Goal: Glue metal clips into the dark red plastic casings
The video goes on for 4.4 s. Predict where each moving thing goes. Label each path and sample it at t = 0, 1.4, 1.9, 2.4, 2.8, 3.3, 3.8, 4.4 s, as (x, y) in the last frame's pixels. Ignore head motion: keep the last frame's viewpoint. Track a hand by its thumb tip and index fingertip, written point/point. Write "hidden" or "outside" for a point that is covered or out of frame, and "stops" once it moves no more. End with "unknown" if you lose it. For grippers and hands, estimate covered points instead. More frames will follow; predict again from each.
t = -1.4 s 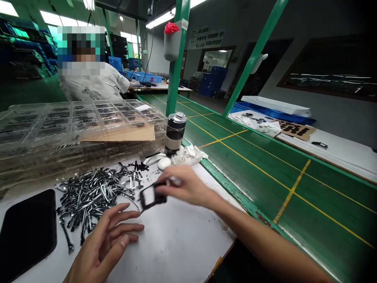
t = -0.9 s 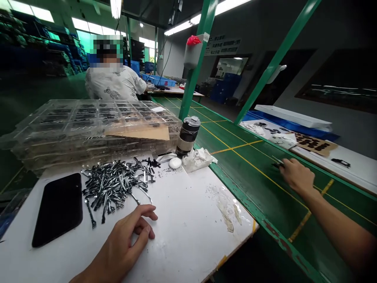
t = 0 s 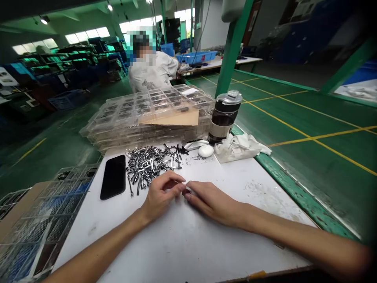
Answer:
small white glue bottle: (189, 189) (205, 189) (197, 203) (191, 200) (192, 202) (208, 194) (204, 189) (191, 196)
left hand: (184, 185)/(185, 182) (169, 177)/(169, 177) (188, 203)/(188, 203) (181, 198)/(182, 206) (185, 196)/(180, 212) (178, 187)/(180, 194) (180, 193)/(188, 192) (195, 199)/(196, 194)
right hand: (186, 195)/(186, 200) (196, 192)/(200, 194) (196, 210)/(190, 197) (189, 205)/(188, 199) (191, 204)/(190, 201) (197, 201)/(203, 194) (200, 198)/(197, 190) (218, 168)/(208, 164)

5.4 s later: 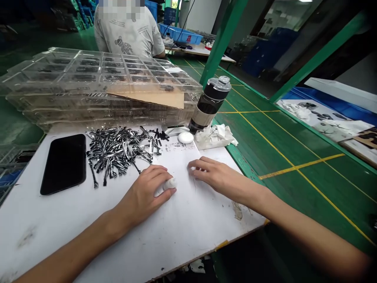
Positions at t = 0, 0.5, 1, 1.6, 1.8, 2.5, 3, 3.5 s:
right hand: (202, 175)/(193, 177) (198, 172)/(192, 175) (204, 171)/(203, 175) (179, 176)/(178, 177) (179, 176)/(177, 178) (177, 174)/(177, 181) (178, 172)/(175, 184) (176, 173)/(175, 185)

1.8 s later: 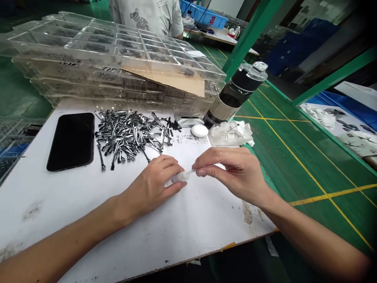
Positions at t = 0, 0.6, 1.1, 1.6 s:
right hand: (198, 170)/(195, 172) (195, 168)/(195, 176) (197, 165)/(193, 178) (194, 167)/(192, 180)

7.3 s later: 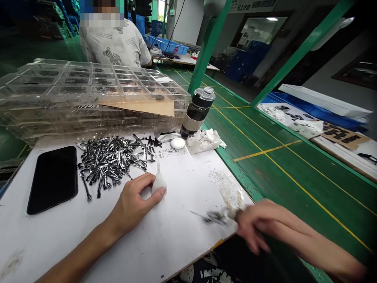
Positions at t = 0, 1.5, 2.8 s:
small white glue bottle: (158, 184) (140, 188) (143, 191)
left hand: (164, 186)/(149, 196) (141, 191)/(149, 181) (143, 195)/(151, 184)

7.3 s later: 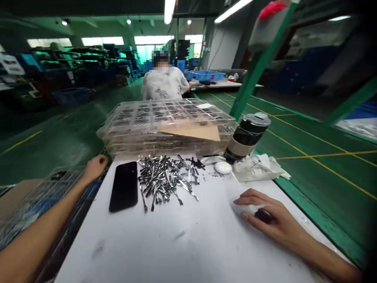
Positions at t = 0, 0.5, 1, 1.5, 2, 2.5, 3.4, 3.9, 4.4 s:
small white glue bottle: (247, 209) (250, 201) (238, 190) (228, 183) (220, 177) (222, 178) (218, 203) stops
dark red plastic casing: hidden hidden hidden (165, 178) (189, 186) (186, 187) (191, 191) (193, 192) (193, 193)
silver metal clip: hidden hidden hidden hidden (202, 179) (203, 181) (196, 205) (197, 204) hidden
right hand: (242, 211)/(234, 204) (249, 203)/(239, 200) (229, 190)/(231, 200) (198, 183)/(203, 183) (207, 179)/(206, 179) (208, 178)/(208, 178) (199, 207)/(202, 208) (200, 204)/(202, 206) (199, 207)/(206, 199)

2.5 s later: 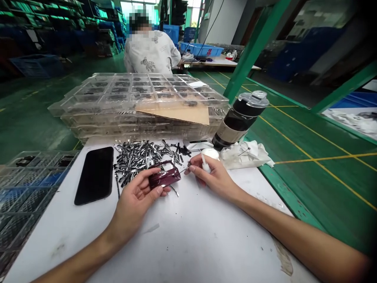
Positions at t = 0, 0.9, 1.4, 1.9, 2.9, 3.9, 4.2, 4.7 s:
small white glue bottle: (206, 166) (198, 194) (199, 193) (197, 194) (201, 190) (195, 175) (204, 168) (198, 176)
dark red plastic casing: (164, 176) (169, 181) (171, 182) (172, 183) (174, 203) (160, 209) (161, 214) (162, 216)
silver metal clip: (185, 170) (173, 197) (174, 196) hidden hidden (182, 193) stops
left hand: (163, 185)/(159, 171) (168, 198)/(170, 182) (170, 204)/(174, 186) (172, 203)/(176, 191) (146, 221)/(156, 190) (168, 200)/(163, 203) (170, 206)/(169, 206) (170, 208)/(169, 210)
right hand: (191, 166)/(191, 165) (176, 199)/(181, 199) (178, 196)/(180, 197) (178, 198)/(186, 190) (188, 207)/(190, 194) (194, 178)/(181, 159) (194, 176)/(198, 158) (195, 181)/(195, 175)

